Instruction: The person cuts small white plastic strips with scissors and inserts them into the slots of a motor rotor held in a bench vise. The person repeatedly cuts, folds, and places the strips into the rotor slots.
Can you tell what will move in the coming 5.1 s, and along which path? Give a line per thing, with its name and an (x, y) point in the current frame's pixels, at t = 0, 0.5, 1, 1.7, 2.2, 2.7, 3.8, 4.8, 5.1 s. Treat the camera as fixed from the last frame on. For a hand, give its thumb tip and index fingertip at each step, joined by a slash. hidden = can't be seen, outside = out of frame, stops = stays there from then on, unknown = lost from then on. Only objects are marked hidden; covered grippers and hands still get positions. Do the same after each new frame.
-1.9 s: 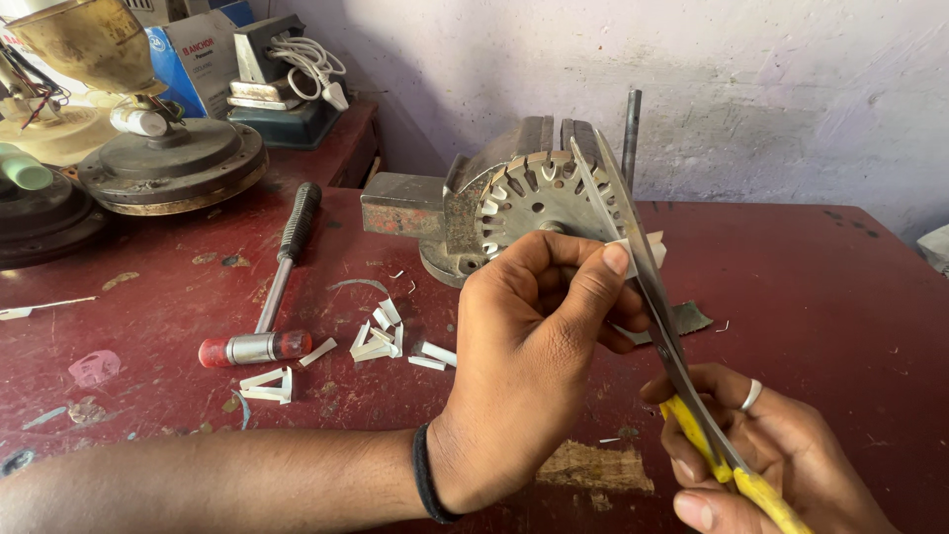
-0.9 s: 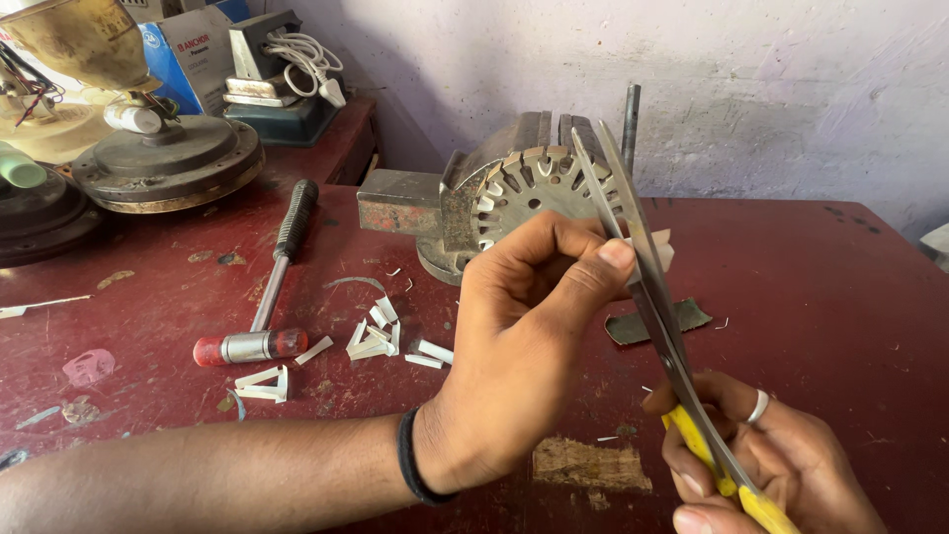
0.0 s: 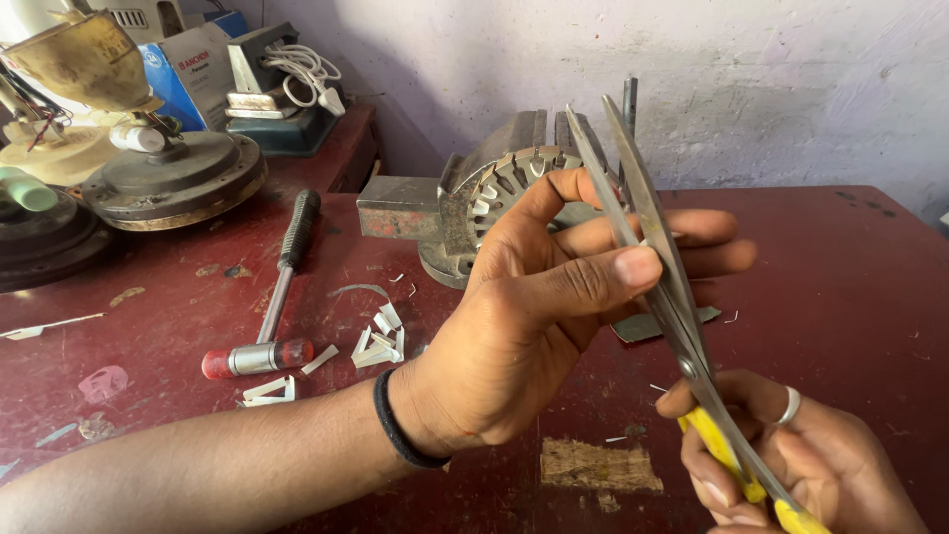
yellow-handled scissors: (690, 363) (688, 367) (680, 360) (823, 278) (792, 282) (757, 293) (674, 329) (679, 335) (679, 341)
small white plastic strip: (625, 259) (586, 258) (553, 256) (495, 315) (468, 343) hidden (625, 231) (629, 235) (631, 242)
folded white plastic strip: hidden (653, 246) hidden hidden (481, 328) hidden hidden hidden hidden
left hand: (636, 250)/(637, 193) (634, 258)/(634, 176) (627, 263)/(638, 196) (531, 395)/(538, 371) (417, 337)/(415, 314) (471, 355)/(463, 346) (610, 237)/(584, 198) (615, 239)/(539, 237) (618, 255)/(533, 251)
right hand: (745, 404)/(676, 410) (727, 396)/(657, 408) (703, 495)/(676, 417) (761, 451)/(772, 342) (738, 448)/(747, 349) (719, 445)/(718, 344) (680, 479)/(678, 379) (690, 491)/(678, 385) (688, 495)/(672, 390)

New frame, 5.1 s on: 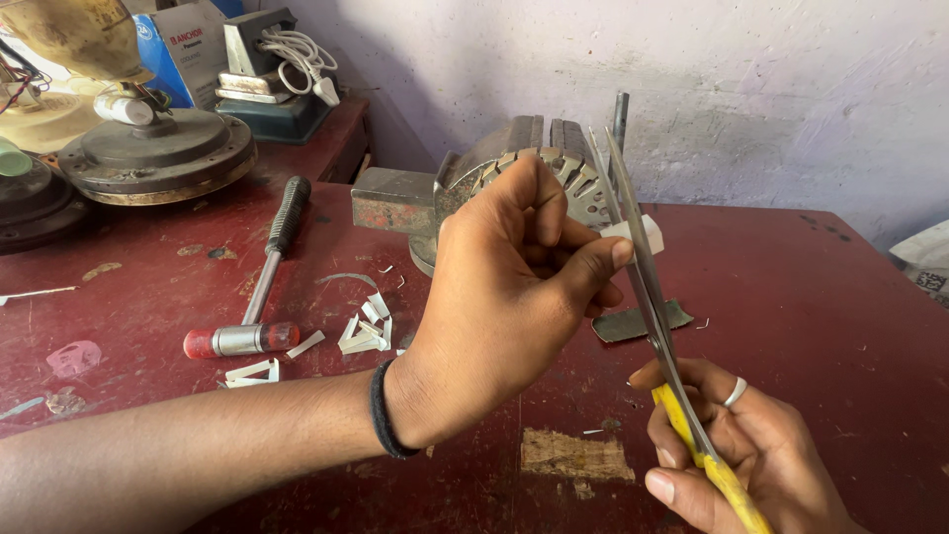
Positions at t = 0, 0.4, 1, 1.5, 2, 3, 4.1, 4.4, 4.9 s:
yellow-handled scissors: (660, 341) (663, 341) (664, 346) (663, 352) (663, 354) (667, 351) (752, 251) (726, 257) (713, 266)
small white plastic strip: (630, 239) (631, 239) (630, 243) (630, 241) (628, 243) (620, 284) hidden hidden hidden
left hand: (618, 249)/(542, 240) (620, 243)/(544, 236) (621, 249)/(546, 244) (622, 252)/(547, 248) (620, 252)/(549, 248) (619, 290)/(573, 284) (458, 308)/(442, 311) (467, 270)/(446, 264) (463, 278)/(454, 260)
right hand: (662, 485)/(651, 387) (670, 482)/(658, 389) (667, 490)/(655, 400) (659, 498)/(656, 406) (646, 498)/(657, 410) (656, 509)/(655, 411) (766, 316)/(777, 264) (745, 327)/(754, 277) (736, 331)/(735, 284)

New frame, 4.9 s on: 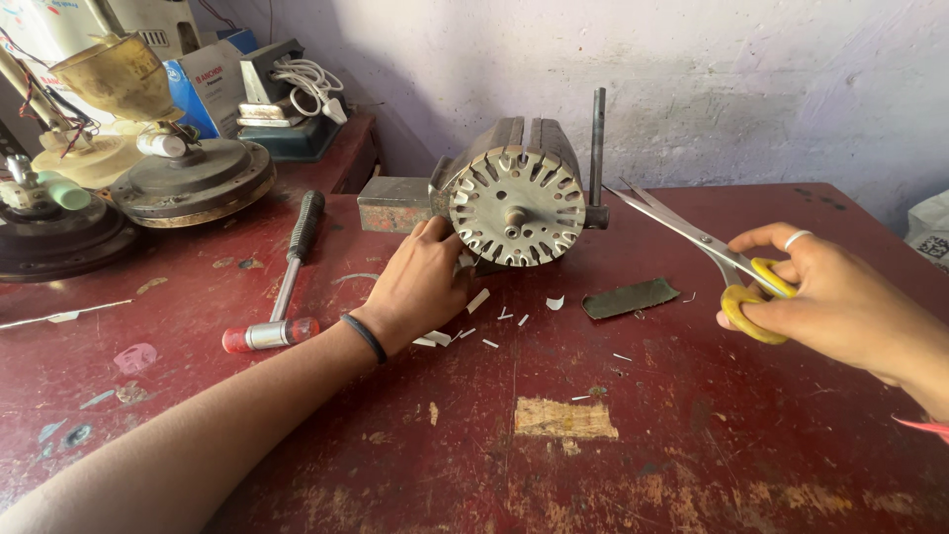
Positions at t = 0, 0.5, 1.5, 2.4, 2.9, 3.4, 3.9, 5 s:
yellow-handled scissors: (709, 243) (707, 241) (771, 172) (762, 301) (734, 298) (797, 319) (790, 348) (702, 379)
small white plastic strip: hidden hidden (551, 366) (560, 367) (575, 387) (582, 392) (568, 383) (566, 386)
left hand: (468, 271)/(459, 255) (470, 280)/(464, 262) (527, 371)/(561, 331) (556, 362)/(564, 355) (548, 389)/(576, 383) (540, 400)/(577, 388) (536, 395)/(559, 386) (532, 392)/(558, 382)
right hand: (734, 305)/(733, 260) (730, 300)/(732, 256) (775, 269)/(758, 209) (845, 377)/(792, 318) (753, 300)/(745, 249) (775, 325)/(782, 309) (749, 365)/(727, 327) (643, 394)/(635, 367)

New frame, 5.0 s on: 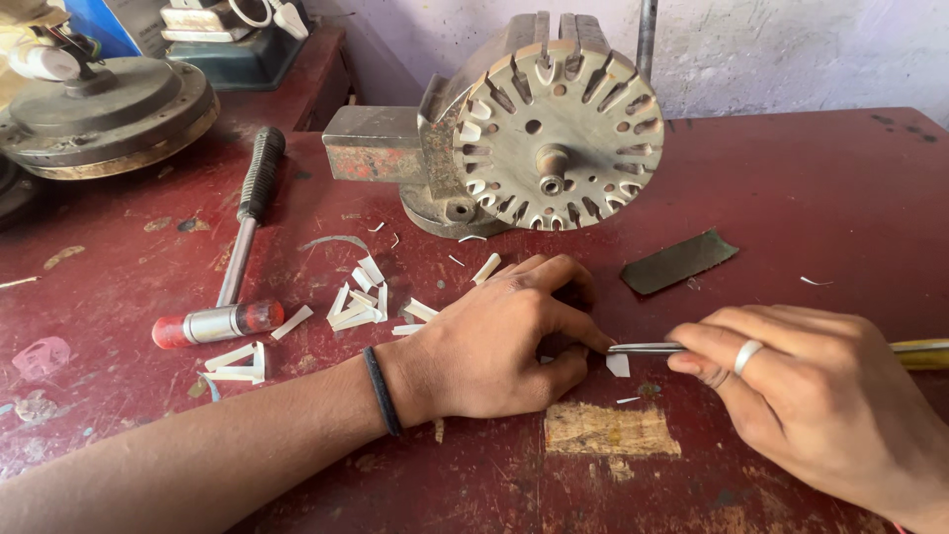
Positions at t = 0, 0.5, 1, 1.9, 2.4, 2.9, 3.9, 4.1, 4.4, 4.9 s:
yellow-handled scissors: (786, 352) (781, 371) (769, 375) (749, 379) (743, 389) (744, 387) (743, 404) (734, 388) (732, 394) (725, 392)
small white plastic strip: (618, 363) (616, 367) (613, 370) (606, 372) (607, 378) (606, 373) (596, 376) (598, 376) hidden hidden
left hand: (574, 370)/(604, 357) (570, 378)/(605, 362) (568, 387)/(606, 365) (600, 453)/(621, 384) (581, 451)/(591, 394) (585, 465)/(585, 381) (581, 464)/(576, 389) (573, 460)/(570, 399) (567, 436)/(569, 400) (549, 438)/(573, 402)
right hand: (703, 366)/(692, 334) (691, 392)/(668, 356) (729, 397)/(668, 362) (732, 402)/(669, 339) (707, 423)/(639, 364) (724, 415)/(647, 360) (711, 418)/(640, 370) (712, 404)/(640, 356) (683, 394)/(635, 353) (669, 389)/(638, 351)

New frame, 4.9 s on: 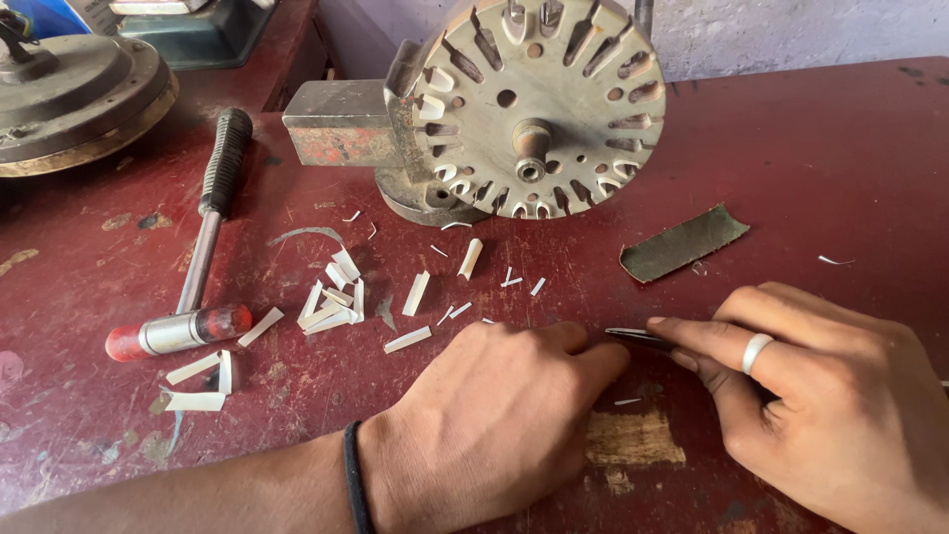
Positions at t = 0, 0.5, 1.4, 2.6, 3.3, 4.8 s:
yellow-handled scissors: (771, 363) (772, 363) (788, 357) (700, 398) stops
small white plastic strip: hidden hidden (606, 381) (557, 364) (546, 367) hidden
left hand: (572, 419)/(598, 379) (594, 444)/(634, 346) (620, 486)/(601, 404) (561, 409)/(552, 373) (522, 400)/(532, 338) (369, 119)/(354, 97)
right hand: (699, 361)/(666, 321) (709, 356)/(682, 316) (688, 370)/(647, 348) (603, 393)/(582, 354) (579, 385)/(579, 363) (510, 411)/(512, 389)

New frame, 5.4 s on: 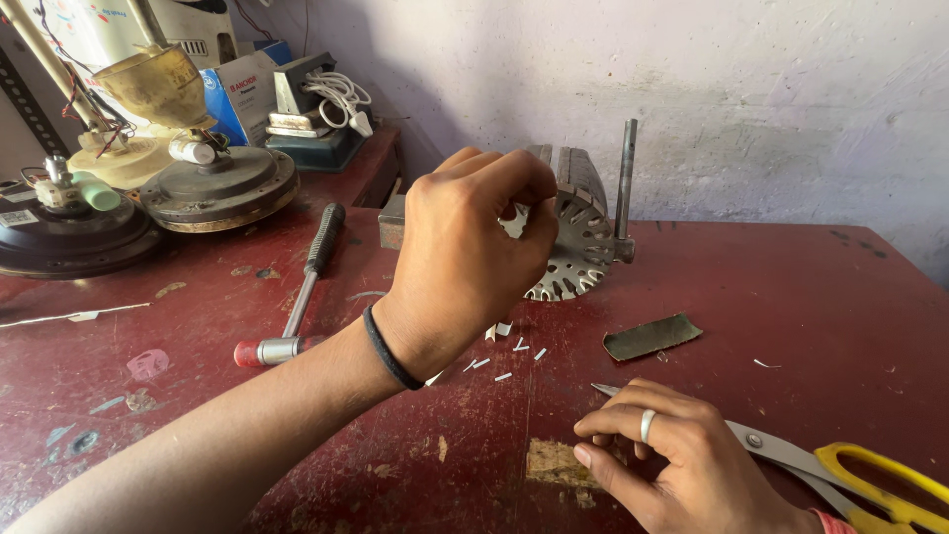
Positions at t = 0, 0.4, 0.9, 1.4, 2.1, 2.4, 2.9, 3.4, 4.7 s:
small white plastic strip: hidden hidden hidden hidden (573, 186) (563, 193) (567, 184) (553, 191) (554, 194)
left hand: (547, 196)/(542, 193) (547, 195)/(538, 167) (562, 206)/(558, 154) (566, 206)/(568, 165) (562, 209)/(573, 159) (548, 203)/(570, 157) (554, 208)/(570, 157) (551, 228)/(566, 162) (544, 229)/(568, 162)
right hand: (584, 458)/(584, 437) (582, 460)/(582, 441) (584, 458)/(584, 439) (601, 436)/(600, 413) (567, 211)/(574, 196) (569, 210)/(571, 200) (574, 203)/(578, 197) (570, 200)/(571, 184) (576, 198)/(578, 166)

